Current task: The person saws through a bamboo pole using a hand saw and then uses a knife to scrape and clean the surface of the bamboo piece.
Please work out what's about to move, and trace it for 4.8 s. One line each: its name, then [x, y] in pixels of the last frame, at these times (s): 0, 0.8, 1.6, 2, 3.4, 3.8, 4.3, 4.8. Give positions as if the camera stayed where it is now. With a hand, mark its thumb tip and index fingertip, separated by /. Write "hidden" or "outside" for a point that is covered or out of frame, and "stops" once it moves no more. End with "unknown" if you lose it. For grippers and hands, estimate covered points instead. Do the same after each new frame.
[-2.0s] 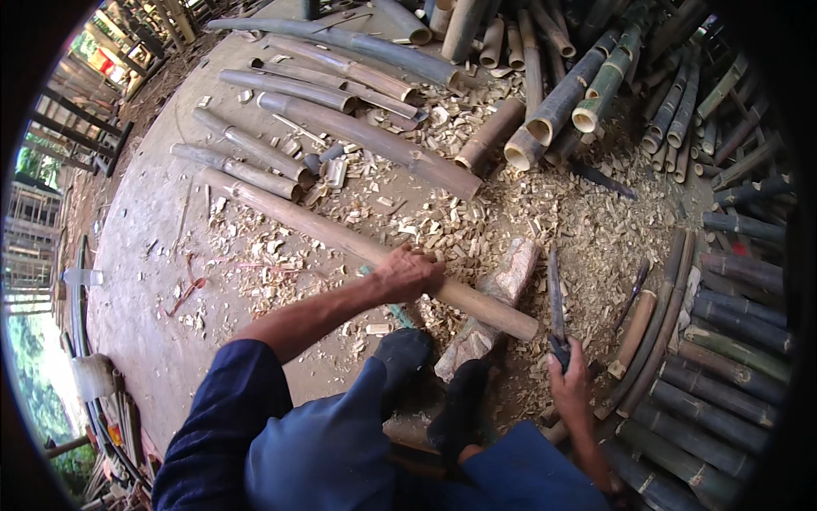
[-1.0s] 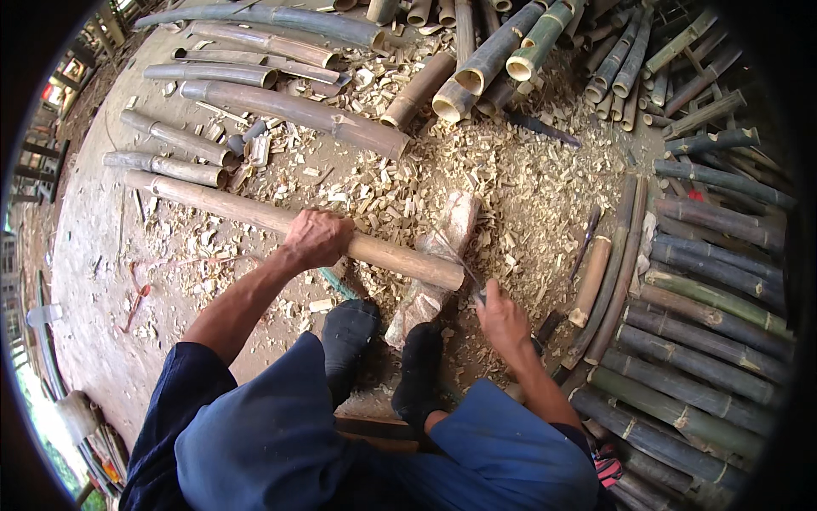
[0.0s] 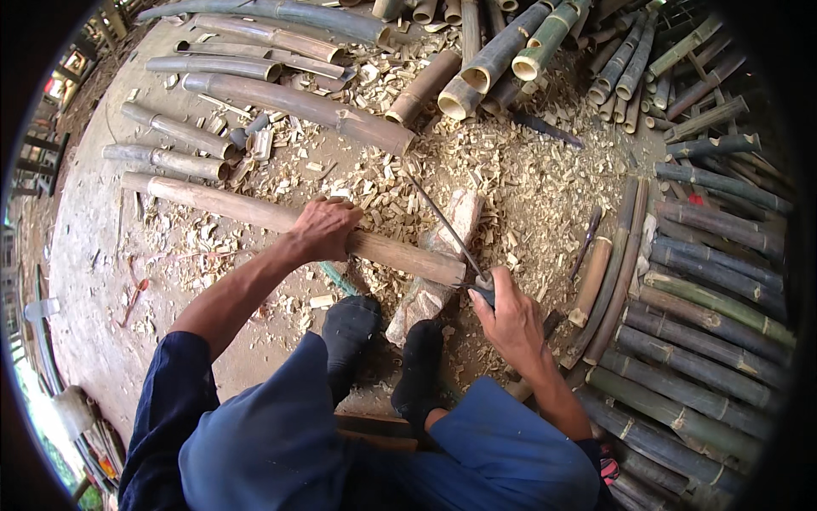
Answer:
black-handled pointed knife: [457, 240] [465, 270] [468, 264] [476, 269] [477, 267] [473, 264] [462, 264] [467, 244]
left hand: [340, 243]/[346, 226] [346, 246]/[351, 237] [355, 242]/[353, 230] [357, 246]/[355, 228] [355, 232]/[352, 226] stops
right hand: [476, 292]/[494, 283] [474, 305]/[493, 290] [482, 299]/[498, 289] [479, 300]/[496, 287] [489, 307]/[502, 298] [487, 310]/[500, 299] [477, 304]/[494, 291] [479, 301]/[498, 291]

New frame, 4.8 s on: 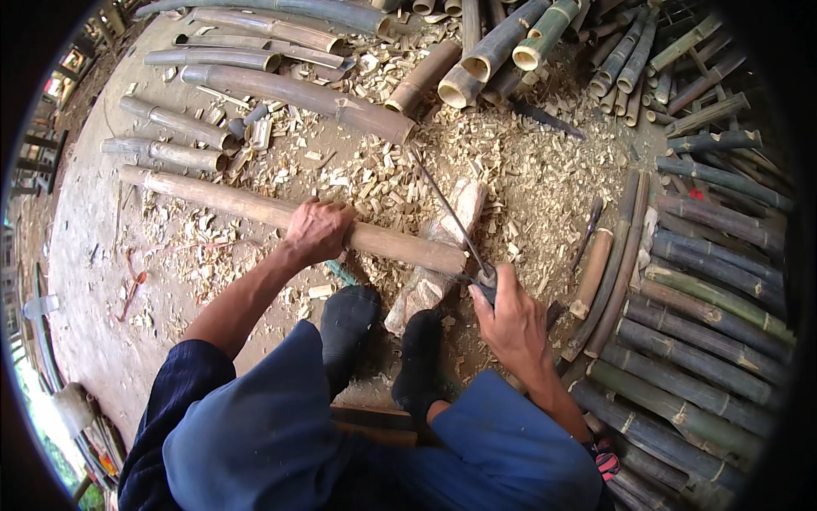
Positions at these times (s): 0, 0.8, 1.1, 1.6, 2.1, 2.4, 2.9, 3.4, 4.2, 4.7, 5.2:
long pale bamboo pole: [294, 217] [289, 222] [297, 220] [289, 222] [285, 220] [282, 220] [287, 190] [280, 155] [277, 166] [290, 166] [280, 115]
black-handled pointed knife: [462, 233] [457, 234] [474, 245] [464, 250] [510, 248] [533, 290] [518, 291] [514, 295] [511, 304] [508, 301] [509, 284]
left hand: [345, 228]/[341, 223] [342, 228]/[340, 220] [347, 249]/[350, 223] [341, 238]/[343, 230] [362, 254]/[369, 225] [309, 235]/[307, 239] [302, 192]/[299, 187] [319, 183]/[318, 165] [279, 172]/[284, 141] [253, 135]/[261, 133] [302, 205]/[304, 199]
right hand: [476, 290]/[495, 280] [475, 291]/[494, 281] [486, 293]/[504, 285] [472, 292]/[490, 281] [498, 280]/[514, 274] [511, 313]/[529, 309] [504, 311]/[519, 305] [501, 311]/[517, 307] [501, 311]/[520, 306] [493, 311]/[508, 309] [494, 318]/[514, 314]

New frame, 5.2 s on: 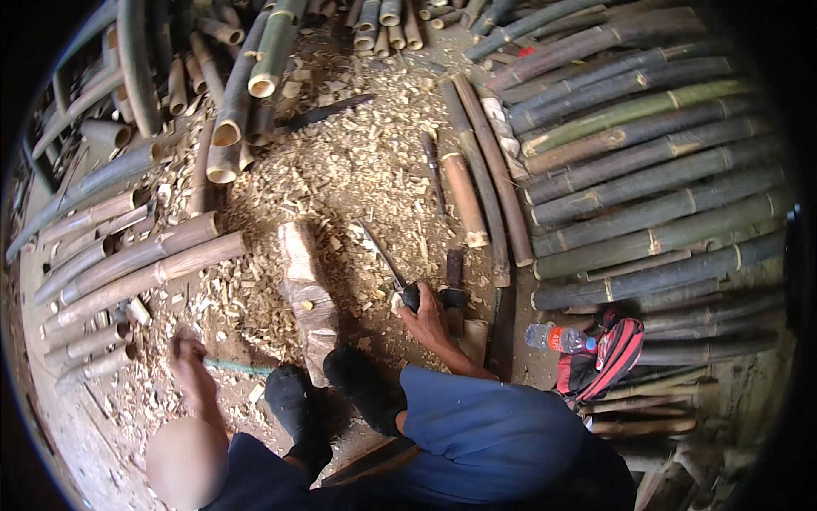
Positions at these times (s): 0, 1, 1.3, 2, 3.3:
black-handled pointed knife: [389, 268] [506, 241] stops
notched wooden block: [309, 296] [306, 294] [330, 283] [348, 186] [335, 228]
left hand: [192, 341]/[191, 334] [319, 381]/[310, 361] [327, 391]/[328, 370] [303, 382]/[300, 377] [295, 428]/[287, 421]
right hand: [404, 303]/[420, 285] [306, 363]/[334, 298] [376, 338]/[368, 274] [386, 227]/[390, 167] [442, 392]/[446, 374]

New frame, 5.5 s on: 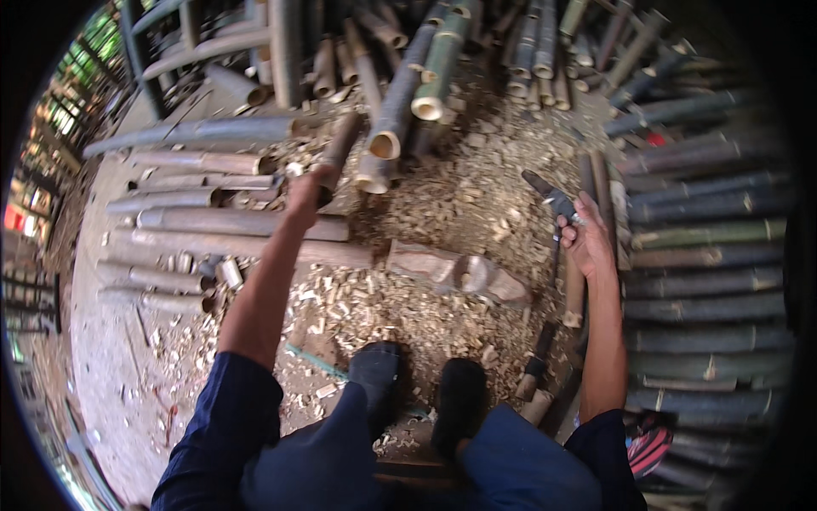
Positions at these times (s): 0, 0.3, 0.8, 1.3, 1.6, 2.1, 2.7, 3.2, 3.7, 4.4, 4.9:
short brown bamboo piece: [334, 156] [325, 181] [476, 288] [472, 287] [475, 296] [470, 301] [478, 300] [472, 301] [473, 294] [490, 304] [472, 295]
dark broad-bladed knife: [555, 202] [622, 264] [485, 357] [482, 353] [483, 357] [550, 310] [551, 283] [499, 288] [499, 275] [523, 287] [507, 282]
left hand: [339, 169]/[339, 177] [328, 203]/[336, 193] [469, 330]/[456, 304] [469, 327]/[457, 296] [470, 328]/[462, 303] [475, 334]/[448, 306] [471, 330]/[458, 298] [428, 272]/[441, 239] [425, 269]/[438, 235] [429, 269]/[437, 231] [438, 277]/[441, 237]
right hand: [582, 205]/[585, 196] [600, 271]/[595, 261] [463, 377]/[464, 366] [460, 376]/[461, 367] [462, 377]/[463, 367] [523, 315]/[535, 311] [528, 293]/[536, 296] [463, 303]/[479, 305] [466, 294]/[483, 305] [488, 304]/[495, 313] [482, 303]/[490, 299]

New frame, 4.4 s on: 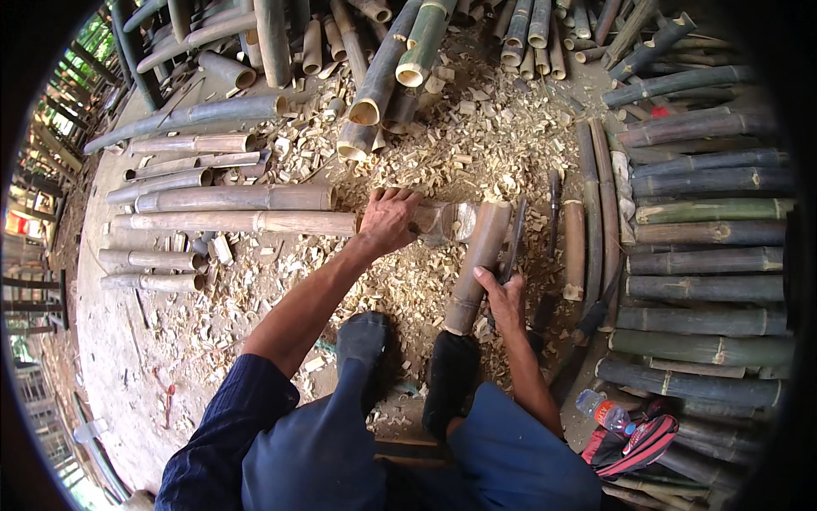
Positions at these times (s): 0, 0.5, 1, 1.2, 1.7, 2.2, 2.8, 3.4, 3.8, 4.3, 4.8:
long pale bamboo pole: [234, 221] [234, 221] [239, 222] [234, 217] [276, 204] [418, 153] [431, 134] [612, 215] hidden [388, 51] [375, 82]
notched wooden block: [440, 222] [443, 223] [463, 229] stops
short brown bamboo piece: [476, 267] [457, 259] stops
dark broad-bladed knife: [513, 249] [497, 245] [526, 313] [520, 308] [523, 298] [521, 303] [475, 314] [661, 325] [731, 388] hidden [671, 247]
left hand: [414, 235]/[420, 195] [422, 242]/[423, 200] [259, 209]/[256, 220] [238, 215]/[241, 217] [318, 252]/[306, 217] [431, 262]/[420, 220] [466, 230]/[441, 197] [398, 21]/outside [543, 59]/outside [463, 115]/[449, 32] [414, 104]/[411, 53]
right hand: [476, 268]/[485, 278] [470, 268]/[480, 264] [507, 314]/[505, 319] [498, 313]/[494, 310] [499, 312]/[490, 311] [494, 321]/[484, 311] [453, 359]/[457, 326] [643, 393]/[647, 325] [736, 389]/[732, 352] unknown

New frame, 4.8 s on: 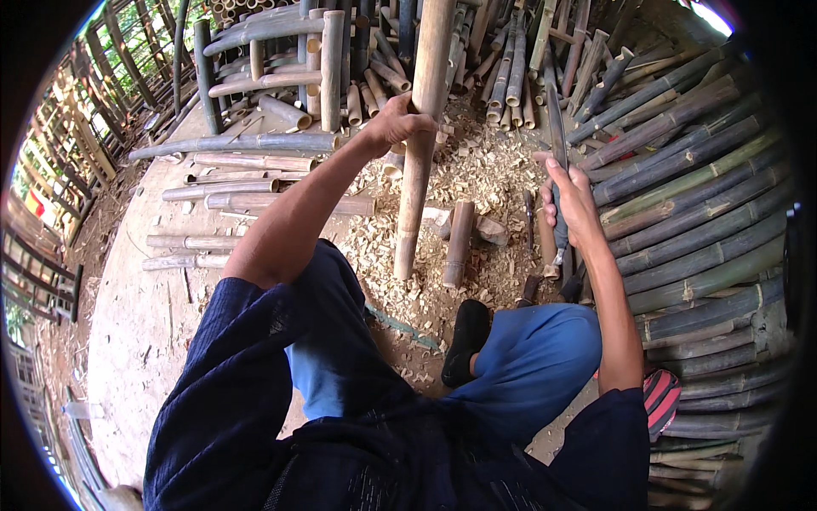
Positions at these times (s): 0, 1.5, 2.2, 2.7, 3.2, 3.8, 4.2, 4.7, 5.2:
long pale bamboo pole: [425, 115] [433, 74] [429, 74] [429, 97] [431, 134] [419, 140] [427, 124] [411, 121] [412, 120]
dark broad-bladed knife: [559, 166] [528, 158] [537, 160] [545, 159] [548, 168] [548, 167] [549, 170] [553, 175] [554, 178]
left hand: [438, 126]/[433, 108] [452, 129]/[440, 99] [448, 118]/[427, 91] [439, 113]/[434, 95] [447, 112]/[443, 95] [443, 115]/[441, 100] [451, 97]/[450, 80] [432, 98]/[441, 84] [426, 93]/[432, 73]
right hand: [549, 160]/[534, 159] [522, 163]/[514, 169] [530, 162]/[520, 169] [544, 154]/[524, 163] [543, 156]/[527, 168] [546, 158]/[530, 172] [546, 161]/[529, 173] [550, 165]/[534, 178] [553, 169]/[537, 183]

